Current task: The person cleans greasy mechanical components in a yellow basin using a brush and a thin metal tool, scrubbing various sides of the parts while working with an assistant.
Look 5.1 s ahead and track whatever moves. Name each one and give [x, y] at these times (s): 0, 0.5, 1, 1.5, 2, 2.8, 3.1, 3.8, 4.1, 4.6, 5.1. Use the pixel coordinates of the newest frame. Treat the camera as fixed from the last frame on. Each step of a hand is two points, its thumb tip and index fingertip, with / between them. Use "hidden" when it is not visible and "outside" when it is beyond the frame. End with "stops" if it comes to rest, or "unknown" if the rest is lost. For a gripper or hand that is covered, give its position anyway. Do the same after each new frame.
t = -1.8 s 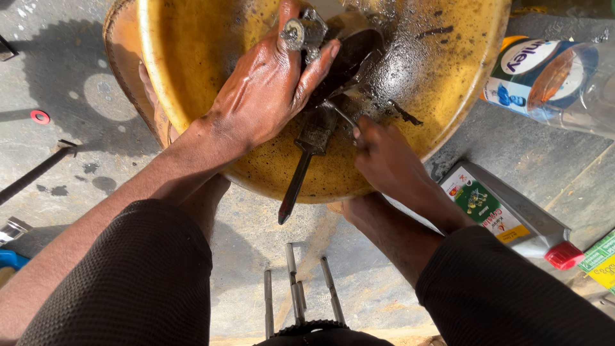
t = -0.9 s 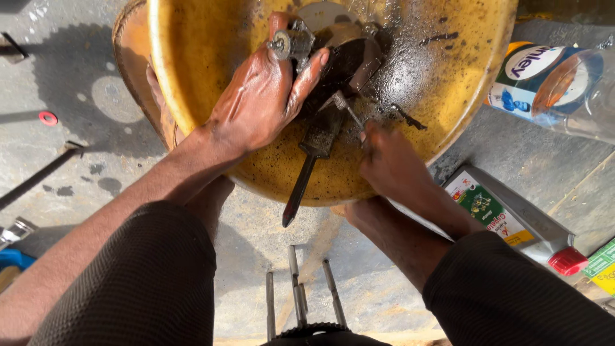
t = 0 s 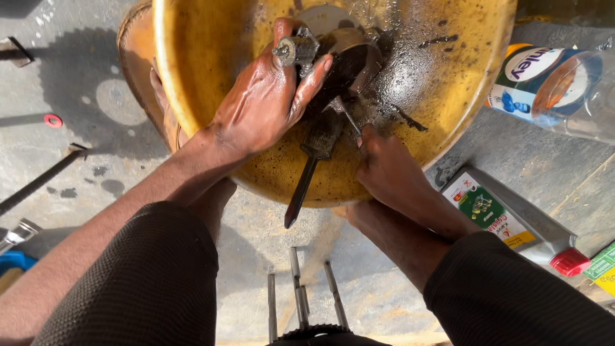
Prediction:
greasy black metal housing: [332, 67] [336, 65] [314, 62] [309, 66] [303, 66] [301, 70] [308, 65] [308, 73] [304, 69] [311, 65] [310, 65]
thin greasy toothbrush: [358, 131] [356, 121] [380, 104] [337, 117] [333, 118] [347, 113] [318, 100] [343, 89] [351, 52] [352, 84] [353, 70]
left hand: [310, 71]/[296, 35] [318, 64]/[312, 29] [293, 44]/[268, 40] [277, 43]/[270, 19] [278, 45]/[285, 10] [245, 39]/[248, 14] [251, 49]/[254, 14] [273, 39]/[258, 45] [265, 30]/[250, 30] [279, 26]/[272, 29] [271, 28]/[264, 57]
right hand: [365, 162]/[361, 142] [369, 157]/[367, 129] [400, 131]/[392, 115] [356, 143]/[319, 112] [364, 122]/[340, 112] [356, 127]/[345, 103] [320, 110]/[302, 79] [347, 116]/[318, 85] [358, 91]/[342, 51] [346, 111]/[330, 70] [356, 101]/[342, 64]

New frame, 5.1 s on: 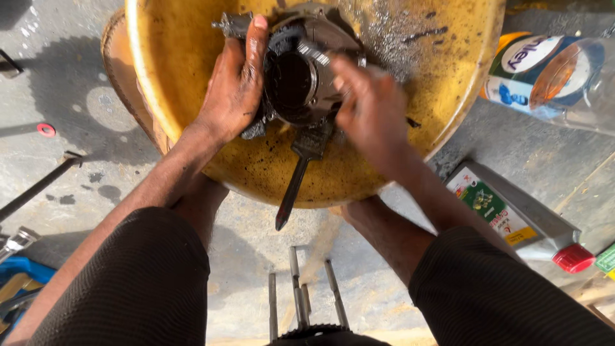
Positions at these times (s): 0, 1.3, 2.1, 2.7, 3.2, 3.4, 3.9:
greasy black metal housing: [298, 69] [297, 69] [308, 66] [309, 71] [308, 69] [310, 62] [306, 69]
thin greasy toothbrush: [341, 72] [360, 73] [321, 120] [357, 102] [326, 133] [352, 127] [373, 84]
left hand: [254, 37]/[252, 64] [267, 43]/[248, 45] [284, 72]/[289, 31] [279, 76]/[277, 30] [288, 62]/[259, 11] [284, 64]/[299, 28] [279, 53]/[270, 40]
right hand: [346, 103]/[330, 67] [367, 94]/[349, 73] [333, 147]/[308, 117] [341, 124]/[328, 96] [314, 126]/[311, 103] [340, 97]/[325, 85] [370, 112]/[339, 82]

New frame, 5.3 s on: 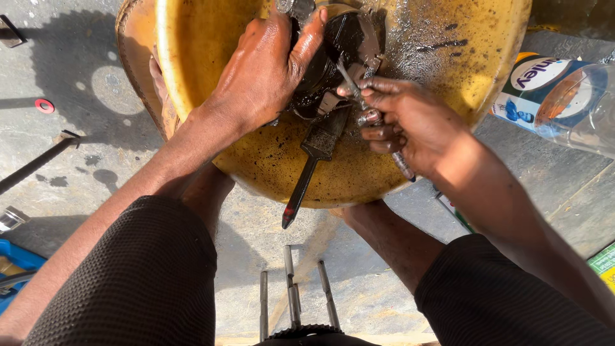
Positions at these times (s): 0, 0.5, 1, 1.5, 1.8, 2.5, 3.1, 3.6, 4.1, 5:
greasy black metal housing: [329, 58] [328, 56] [326, 59] [339, 39] [320, 52] [299, 47] [292, 45] [286, 43] [300, 52] [320, 65]
thin greasy toothbrush: [373, 115] [333, 104] [379, 103] [346, 92] [365, 109] [439, 53] [385, 110] [387, 78] [354, 95] [348, 129]
left hand: [320, 26]/[285, 48] [314, 23]/[292, 5] [304, 27]/[283, 17] [301, 40]/[293, 9] [278, 19]/[268, 27] [278, 70]/[236, 1] [287, 50]/outside [280, 11]/outside unknown
right hand: [370, 93]/[356, 88] [344, 120]/[323, 87] [383, 111]/[352, 96] [342, 98]/[330, 73] [384, 134]/[357, 97] [447, 70]/[430, 42] [417, 132]/[395, 104] [396, 88]/[382, 58] [365, 119]/[349, 92] [357, 153]/[329, 118]

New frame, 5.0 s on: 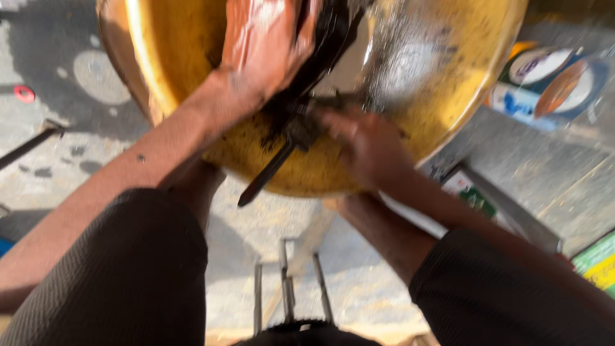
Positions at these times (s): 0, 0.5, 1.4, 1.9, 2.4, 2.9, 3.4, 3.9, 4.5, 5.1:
greasy black metal housing: [312, 53] [321, 58] [314, 54] [303, 54] [301, 47] [322, 40] [351, 17] [348, 24] [325, 25] [302, 34]
thin greasy toothbrush: [341, 120] [401, 74] [412, 29] [403, 96] [385, 114] [456, 75] [361, 111] [380, 73] [414, 71] [436, 73]
left hand: [305, 34]/outside [330, 20]/outside [321, 18]/outside [295, 39]/[285, 0] [277, 12]/outside [282, 5]/outside outside outside outside [269, 51]/outside
right hand: [351, 145]/[322, 109] [386, 117]/[366, 82] [406, 77]/[366, 32] [410, 136]/[392, 92] [397, 142]/[375, 105] [460, 115]/[443, 66] [370, 149]/[336, 84] [371, 150]/[348, 114] [423, 120]/[397, 82] [308, 156]/[294, 123]

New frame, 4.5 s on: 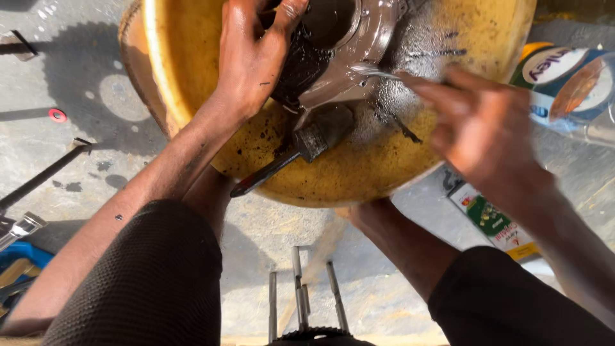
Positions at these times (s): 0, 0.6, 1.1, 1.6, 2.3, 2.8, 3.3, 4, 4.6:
greasy black metal housing: [334, 40] [313, 49] [315, 48] [313, 49] [313, 58] [322, 62] [305, 73] [314, 83] [310, 84]
thin greasy toothbrush: [418, 83] [436, 85] stops
paintbrush with red-marked handle: [295, 153] [293, 147] [362, 148] [342, 115] [331, 123] [332, 133] [329, 116] [343, 100] [355, 113]
left hand: outside [282, 65]/[256, 11] [264, 10]/[271, 11] [253, 9]/[259, 13] [254, 14]/[259, 17] [261, 24]/[261, 33] [263, 21]/[279, 43] [252, 23]/[254, 50] [254, 18]/[264, 50]
right hand: [429, 128]/[404, 92] [318, 164]/[304, 132] [350, 140]/[343, 121] [312, 98]/[298, 81] [299, 102]/[291, 89] [314, 103]/[294, 97] [331, 66]/[317, 49] [344, 101]/[339, 69] [349, 83]/[323, 78]

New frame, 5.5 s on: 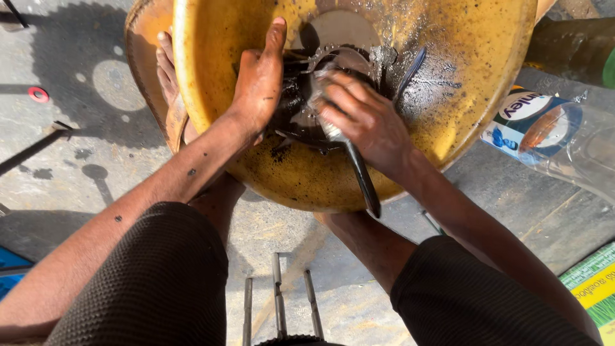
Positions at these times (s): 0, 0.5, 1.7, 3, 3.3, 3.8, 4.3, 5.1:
greasy black metal housing: [317, 94] [316, 98] [300, 50] [304, 64] [307, 75] [322, 78] [328, 84] [330, 90]
thin greasy toothbrush: [407, 77] [407, 77] [360, 130] [349, 115] [356, 106] [364, 108] [370, 111] [372, 119]
paintbrush with red-marked handle: [347, 142] [350, 113] [346, 110] stops
left hand: [272, 21]/[290, 66] [276, 21]/[271, 69] [281, 75]/[242, 9] [300, 13]/outside [298, 20]/outside [343, 4]/[338, 1] [359, 15]/[359, 1] [361, 28]/[366, 7]
right hand: [339, 106]/[323, 98] [345, 101]/[352, 62] [389, 122]/[368, 102] [372, 126]/[354, 101] [378, 124]/[352, 84] [378, 117]/[352, 84] [381, 120]/[360, 94] [382, 131]/[359, 102]

